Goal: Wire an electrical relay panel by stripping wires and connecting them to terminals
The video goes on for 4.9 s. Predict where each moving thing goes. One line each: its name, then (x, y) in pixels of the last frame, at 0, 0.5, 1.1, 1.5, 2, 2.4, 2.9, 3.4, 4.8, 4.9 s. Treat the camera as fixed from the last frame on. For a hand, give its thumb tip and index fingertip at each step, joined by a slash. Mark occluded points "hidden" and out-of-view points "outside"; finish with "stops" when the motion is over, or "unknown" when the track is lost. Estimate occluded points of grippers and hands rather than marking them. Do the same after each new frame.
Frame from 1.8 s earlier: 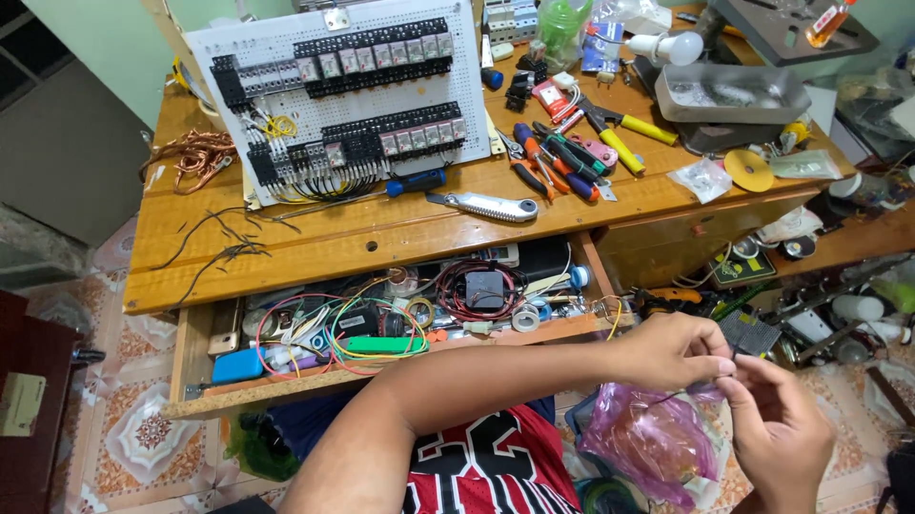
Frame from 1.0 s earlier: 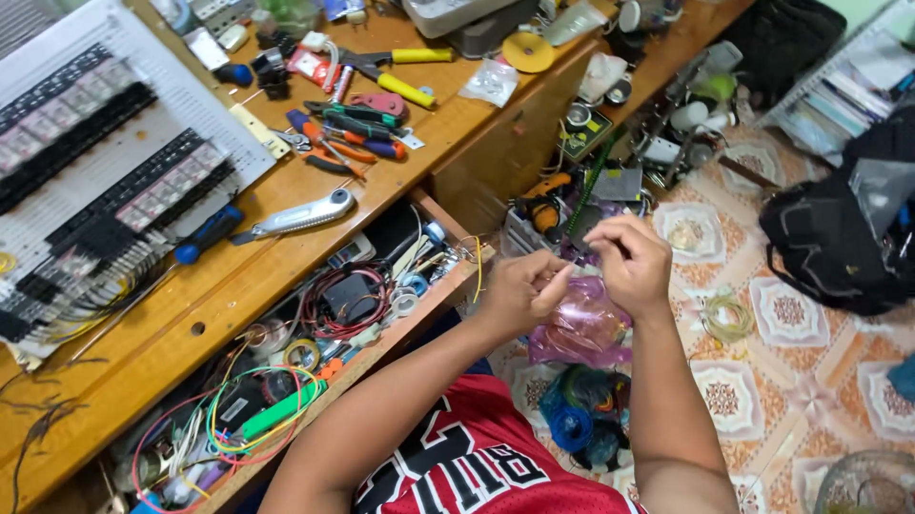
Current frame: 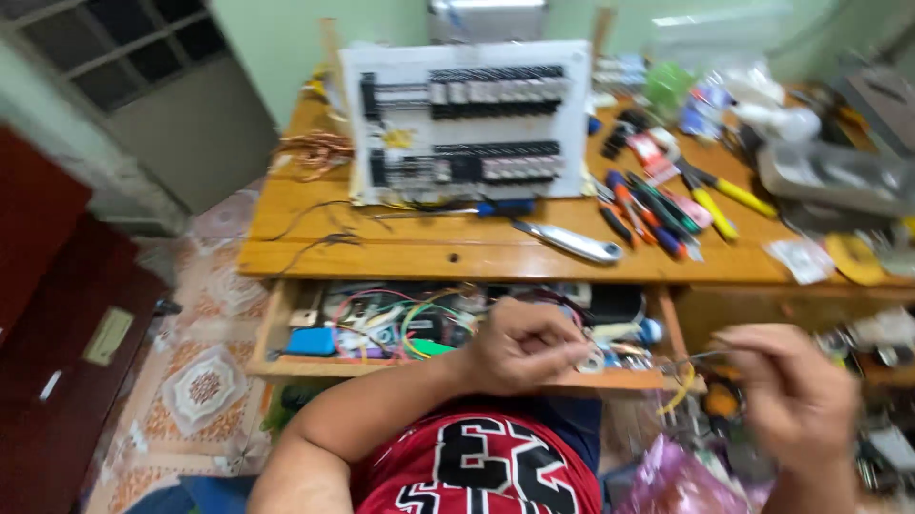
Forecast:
thin black wire (insulation sleeve): (672, 360) (408, 278) (378, 249) (388, 243) (395, 251) (400, 275) (409, 302) (472, 330) (440, 278) (441, 280)
left hand: (584, 352)/(581, 350) (383, 277)/(389, 277) (384, 234)/(385, 238) (394, 222)/(394, 231) (379, 206)/(383, 214) (367, 197)/(370, 206) (353, 193)/(355, 205) (359, 200)/(367, 208) (414, 231)/(416, 212) (436, 257)/(439, 233)
right hand: (738, 348)/(728, 343) (426, 281)/(421, 281) (379, 242)/(391, 254) (391, 240)/(394, 248) (400, 271)/(404, 279) (410, 313)/(411, 320) (447, 396)/(457, 402) (477, 315)/(487, 296) (430, 281)/(430, 284) (427, 282)/(432, 284)

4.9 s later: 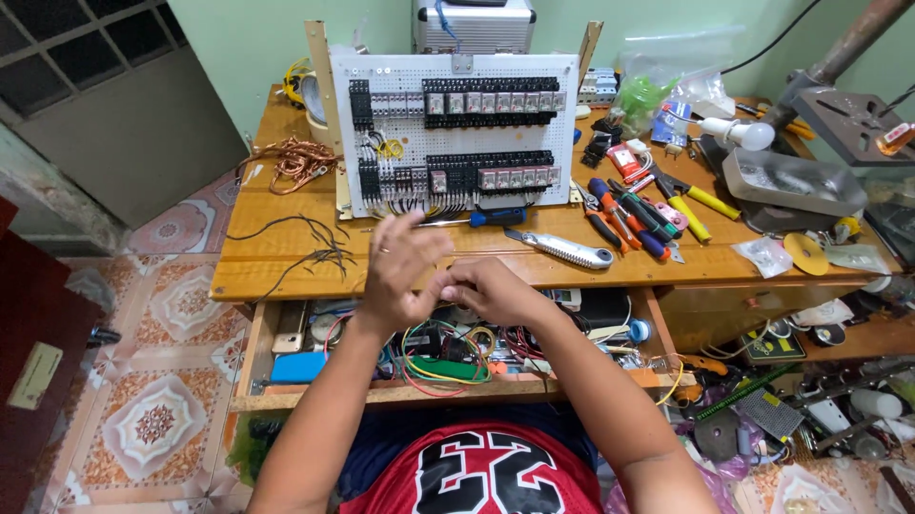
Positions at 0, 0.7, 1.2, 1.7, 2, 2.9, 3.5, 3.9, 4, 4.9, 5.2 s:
thin black wire (insulation sleeve): (452, 293) (448, 270) (439, 258) (448, 287) (455, 307) (577, 306) (570, 307) (518, 322) (493, 323) (428, 407) (433, 405)
bare copper wire strand: hidden hidden hidden (435, 267) (429, 265) (402, 216) (466, 258) (442, 257) stops
left hand: (450, 270)/(452, 246) (446, 266)/(441, 265) (440, 255)/(437, 252) (434, 248)/(428, 245) (422, 240)/(418, 235) (392, 216)/(388, 216) (471, 265)/(464, 263) (506, 298)/(506, 267) (515, 342)/(525, 300) (382, 382)/(419, 388) (437, 393)/(447, 379)
right hand: (438, 296)/(443, 298) (455, 267)/(456, 257) (434, 271)/(433, 269) (445, 288)/(437, 293) (459, 327)/(452, 324) (585, 321)/(580, 322) (581, 318)/(570, 319) (516, 335)/(512, 332) (502, 333)/(499, 334) (447, 415)/(445, 404) (440, 413)/(439, 399)

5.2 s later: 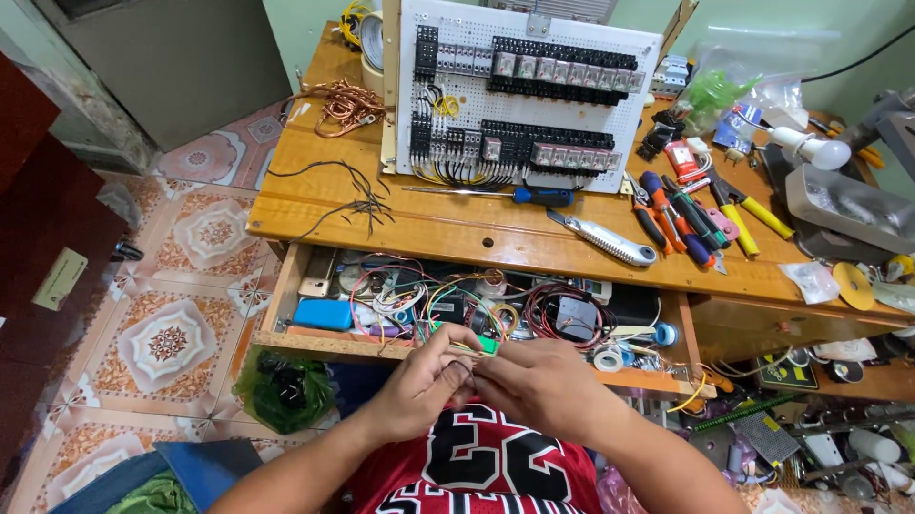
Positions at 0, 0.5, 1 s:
thin black wire (insulation sleeve): (466, 374) (79, 329) (265, 411)
left hand: (471, 363)/(481, 351) (65, 308)/(105, 329) (300, 417)/(319, 418)
right hand: (474, 383)/(474, 369) (602, 315)/(605, 312) (363, 387)/(334, 321)

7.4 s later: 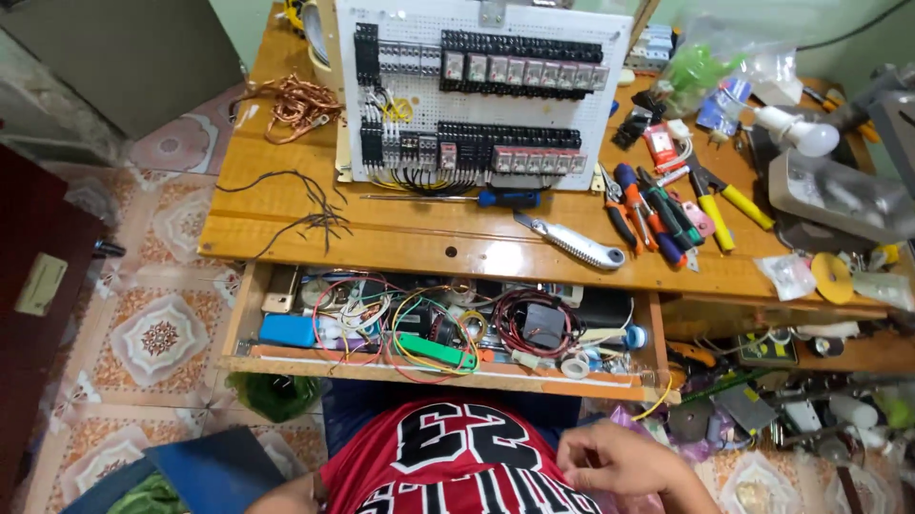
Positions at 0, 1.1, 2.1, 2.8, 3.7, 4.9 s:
bare copper wire strand: (455, 237) (455, 237) (480, 312) (545, 177) (474, 228) (458, 224)
left hand: (318, 509)/(337, 505) (327, 310)/(304, 276) (453, 352)/(450, 347) (422, 238)/(446, 237) (462, 232)/(468, 217) (455, 221)/(448, 215)
right hand: (561, 481)/(573, 479) (556, 450)/(552, 437) (497, 332)/(491, 333) (579, 178)/(572, 181) (484, 226)/(483, 225) (465, 254)/(461, 243)

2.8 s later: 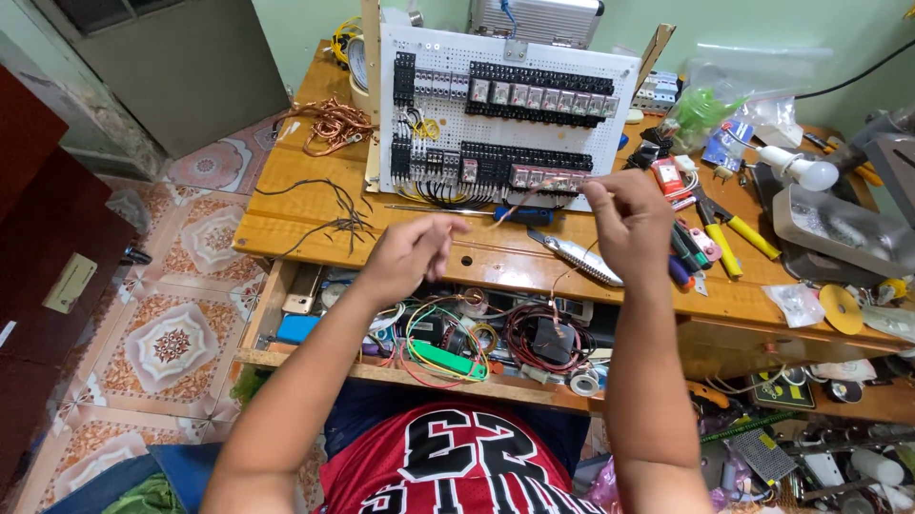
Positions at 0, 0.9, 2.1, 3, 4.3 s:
bare copper wire strand: (558, 193) (489, 240) (474, 236) (489, 256) (446, 202)
left hand: (445, 228)/(467, 230) (480, 235)/(486, 222) (473, 224)/(467, 219) (486, 262)/(485, 254) (431, 198)/(429, 202)
right hand: (589, 180)/(583, 183) (501, 229)/(499, 228) (481, 254)/(479, 244) (498, 254)/(491, 249) (463, 272)/(466, 277)

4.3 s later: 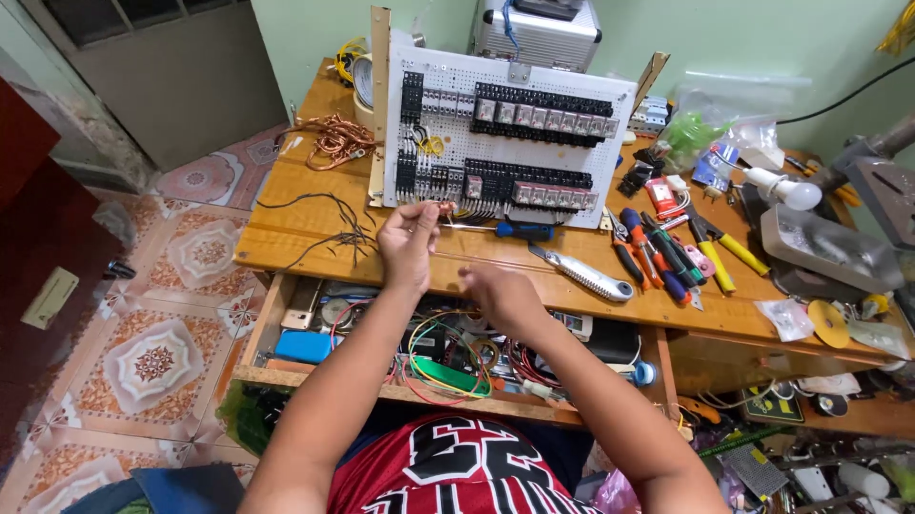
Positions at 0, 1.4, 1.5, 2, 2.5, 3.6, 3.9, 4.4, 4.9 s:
bare copper wire strand: (445, 213) (495, 265) (502, 269) (485, 271) (485, 274) (493, 269) (495, 260) (489, 253) (505, 285)
left hand: (435, 207)/(432, 211) (496, 265)/(495, 264) (500, 274)/(498, 268) (490, 259)/(480, 263) (486, 265)/(485, 259) (490, 265)/(490, 264) (501, 264)/(496, 251) (488, 248)/(480, 239) (499, 287)/(502, 280)
right hand: (465, 281)/(467, 286) (506, 260)/(497, 258) (509, 251)/(502, 247) (494, 274)/(488, 269) (486, 280)/(481, 288) (498, 267)/(494, 264) (505, 255)/(501, 255) (511, 253)/(506, 254) (510, 271)/(516, 265)

